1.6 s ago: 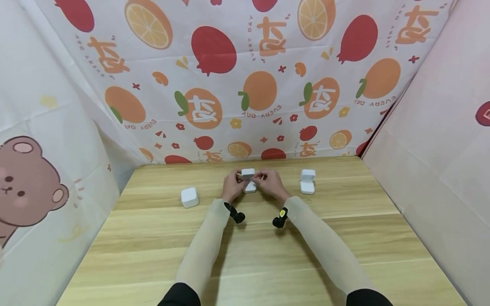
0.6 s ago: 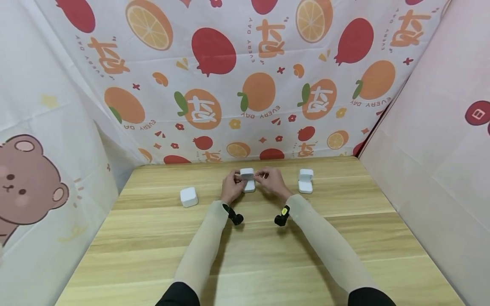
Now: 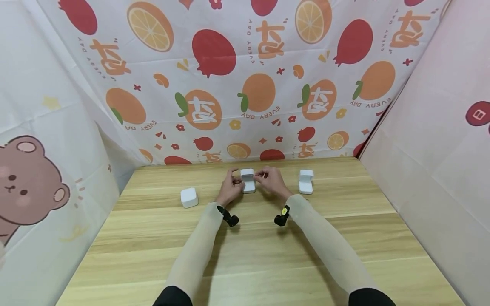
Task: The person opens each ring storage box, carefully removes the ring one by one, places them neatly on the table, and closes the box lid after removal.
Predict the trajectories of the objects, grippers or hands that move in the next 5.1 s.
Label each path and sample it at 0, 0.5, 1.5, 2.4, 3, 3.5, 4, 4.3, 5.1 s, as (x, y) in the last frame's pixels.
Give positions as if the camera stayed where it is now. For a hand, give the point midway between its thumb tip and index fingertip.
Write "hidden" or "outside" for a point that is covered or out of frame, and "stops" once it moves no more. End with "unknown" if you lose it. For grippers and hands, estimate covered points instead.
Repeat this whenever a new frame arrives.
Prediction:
small silver ring: hidden hidden (250, 184) (250, 184) (249, 187) (250, 190) (250, 192) stops
right hand: (241, 177) (240, 177) (241, 181) (239, 185) (239, 188) (240, 192) (239, 193) (239, 194) (238, 197)

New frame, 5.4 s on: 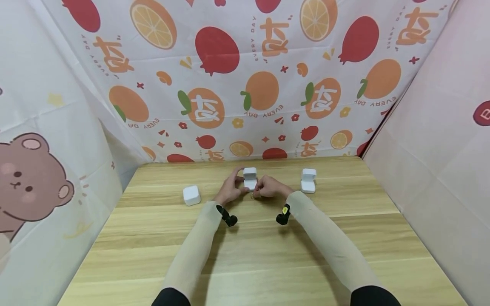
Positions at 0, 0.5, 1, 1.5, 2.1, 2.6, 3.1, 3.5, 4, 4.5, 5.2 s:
left hand: (234, 178) (233, 178) (234, 178) (234, 179) (234, 179) (234, 178) (233, 177) (232, 177) (228, 175) (218, 172) (200, 169)
right hand: (241, 197) (242, 198) (242, 198) (242, 198) (242, 198) (244, 195) (245, 190) (246, 185) (247, 181) (248, 171) (237, 160)

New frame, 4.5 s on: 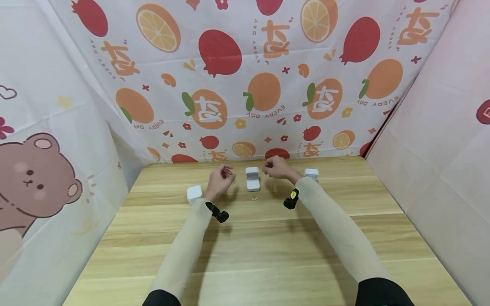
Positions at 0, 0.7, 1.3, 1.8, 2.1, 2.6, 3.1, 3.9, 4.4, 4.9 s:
left hand: (221, 172) (203, 168) (183, 171) (174, 181) (174, 186) (177, 191) (179, 196) (186, 195) stops
right hand: (250, 171) (240, 160) (223, 164) (208, 174) (201, 182) (194, 187) (188, 191) (191, 193) stops

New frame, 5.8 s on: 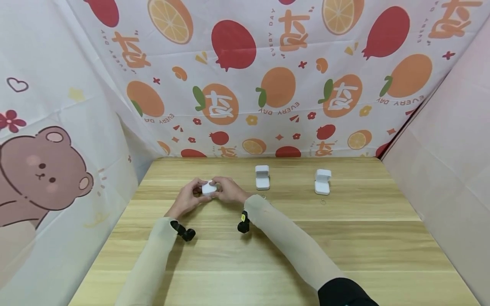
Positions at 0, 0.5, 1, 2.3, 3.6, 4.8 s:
right hand: (196, 191) (197, 192) (196, 191) (195, 187) (194, 181) (194, 177)

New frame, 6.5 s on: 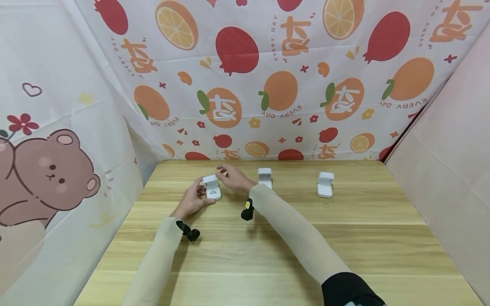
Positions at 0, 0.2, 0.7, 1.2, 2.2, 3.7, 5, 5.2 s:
right hand: (202, 171) (202, 172) (200, 176) (199, 181) (201, 186) (200, 192) stops

